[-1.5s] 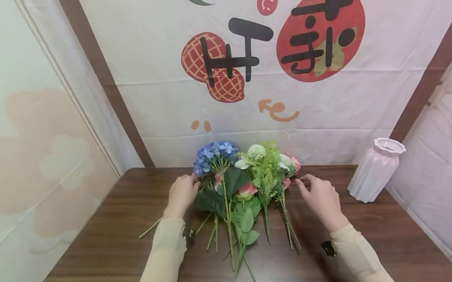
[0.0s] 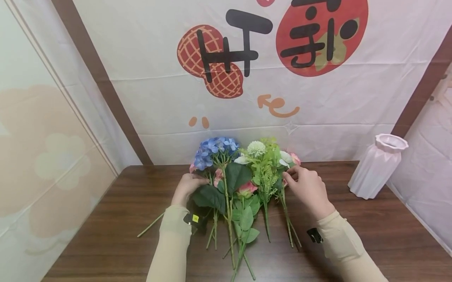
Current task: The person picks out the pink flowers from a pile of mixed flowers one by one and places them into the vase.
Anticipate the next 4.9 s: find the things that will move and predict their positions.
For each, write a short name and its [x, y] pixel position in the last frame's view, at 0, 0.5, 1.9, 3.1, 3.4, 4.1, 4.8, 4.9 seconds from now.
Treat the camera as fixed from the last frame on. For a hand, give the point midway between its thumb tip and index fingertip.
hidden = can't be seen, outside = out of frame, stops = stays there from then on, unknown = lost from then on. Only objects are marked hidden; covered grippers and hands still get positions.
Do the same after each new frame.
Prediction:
pink peony sprig with two blooms and a bud: [203, 174] [199, 168] [187, 145] [194, 143] [178, 136] [185, 132] [195, 129] [200, 128]
left hand: [199, 181] [196, 176] [178, 160] [171, 156] [166, 151] [180, 142] [191, 135] [195, 134]
right hand: [275, 174] [275, 173] [277, 172] [273, 174] [269, 174] [263, 167] [251, 155] [250, 151]

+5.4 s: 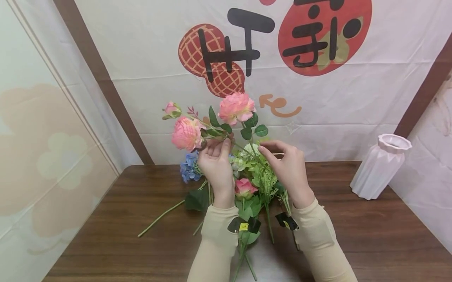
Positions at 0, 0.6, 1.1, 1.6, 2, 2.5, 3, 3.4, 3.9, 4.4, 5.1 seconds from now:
pink peony sprig with two blooms and a bud: [220, 129] [232, 133] [235, 132] [246, 125] [258, 120] [283, 106] [314, 91] [341, 85] [372, 78] [385, 80] [379, 99]
left hand: [217, 136] [228, 140] [230, 141] [224, 144] [211, 149] [193, 151] [181, 154] [171, 162] [155, 167] [150, 170] [145, 172]
right hand: [249, 146] [252, 151] [255, 151] [263, 146] [276, 137] [296, 126] [327, 112] [356, 105] [384, 97] [395, 101] [387, 120]

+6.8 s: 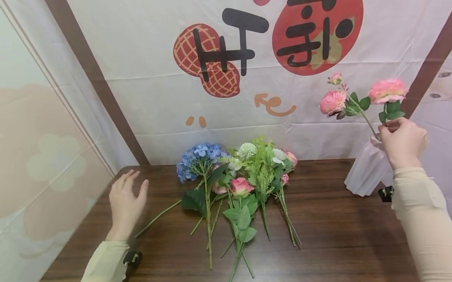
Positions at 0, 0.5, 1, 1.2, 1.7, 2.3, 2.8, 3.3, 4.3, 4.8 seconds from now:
pink peony sprig with two blooms and a bud: [362, 108] [366, 112] [370, 116] [371, 116] [373, 118] stops
right hand: [374, 125] [369, 129] [362, 124] [362, 122] [367, 126] [366, 127] [357, 120] [313, 132] [273, 155] [270, 159]

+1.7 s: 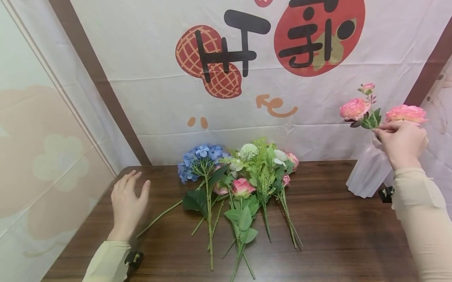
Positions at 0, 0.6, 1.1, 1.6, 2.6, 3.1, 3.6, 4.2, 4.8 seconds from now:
single deep pink rose with leafy stem: [242, 199] [242, 199] [242, 199] [242, 199] [242, 199] [244, 199] [244, 196] [239, 181] [234, 161]
left hand: [136, 178] [136, 177] [156, 171] [195, 172] [228, 192] [232, 199] [229, 196] [224, 183] [223, 162]
right hand: [368, 127] [368, 128] [358, 122] [314, 133] [275, 156] [271, 160] [267, 161] [267, 160] [264, 160]

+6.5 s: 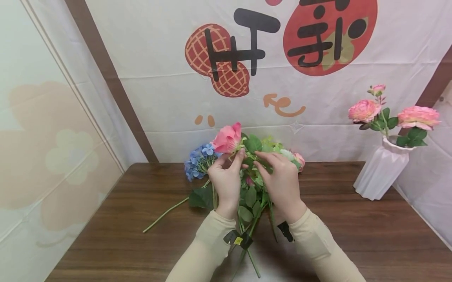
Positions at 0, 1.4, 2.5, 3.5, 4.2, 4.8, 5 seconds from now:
single deep pink rose with leafy stem: [239, 146] [282, 114] [325, 98] [377, 89] [388, 73] [391, 87] [391, 93]
left hand: [234, 149] [192, 152] [150, 166] [131, 176] stops
right hand: [245, 158] [284, 128] [331, 107] [380, 100] [388, 81] [390, 98] [388, 103]

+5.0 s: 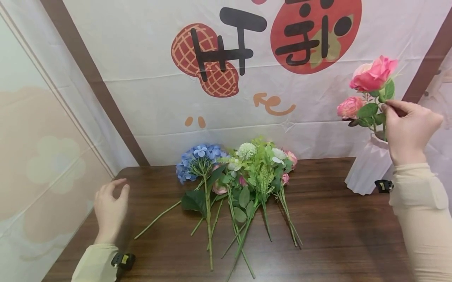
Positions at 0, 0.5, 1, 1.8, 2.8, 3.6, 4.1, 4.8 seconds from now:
single deep pink rose with leafy stem: [377, 89] [374, 100] [373, 109] [371, 112] [374, 115] [383, 117] [386, 121] [387, 122]
right hand: [374, 100] [371, 112] [371, 120] [366, 117] [371, 120] [379, 125] [383, 130] [383, 133]

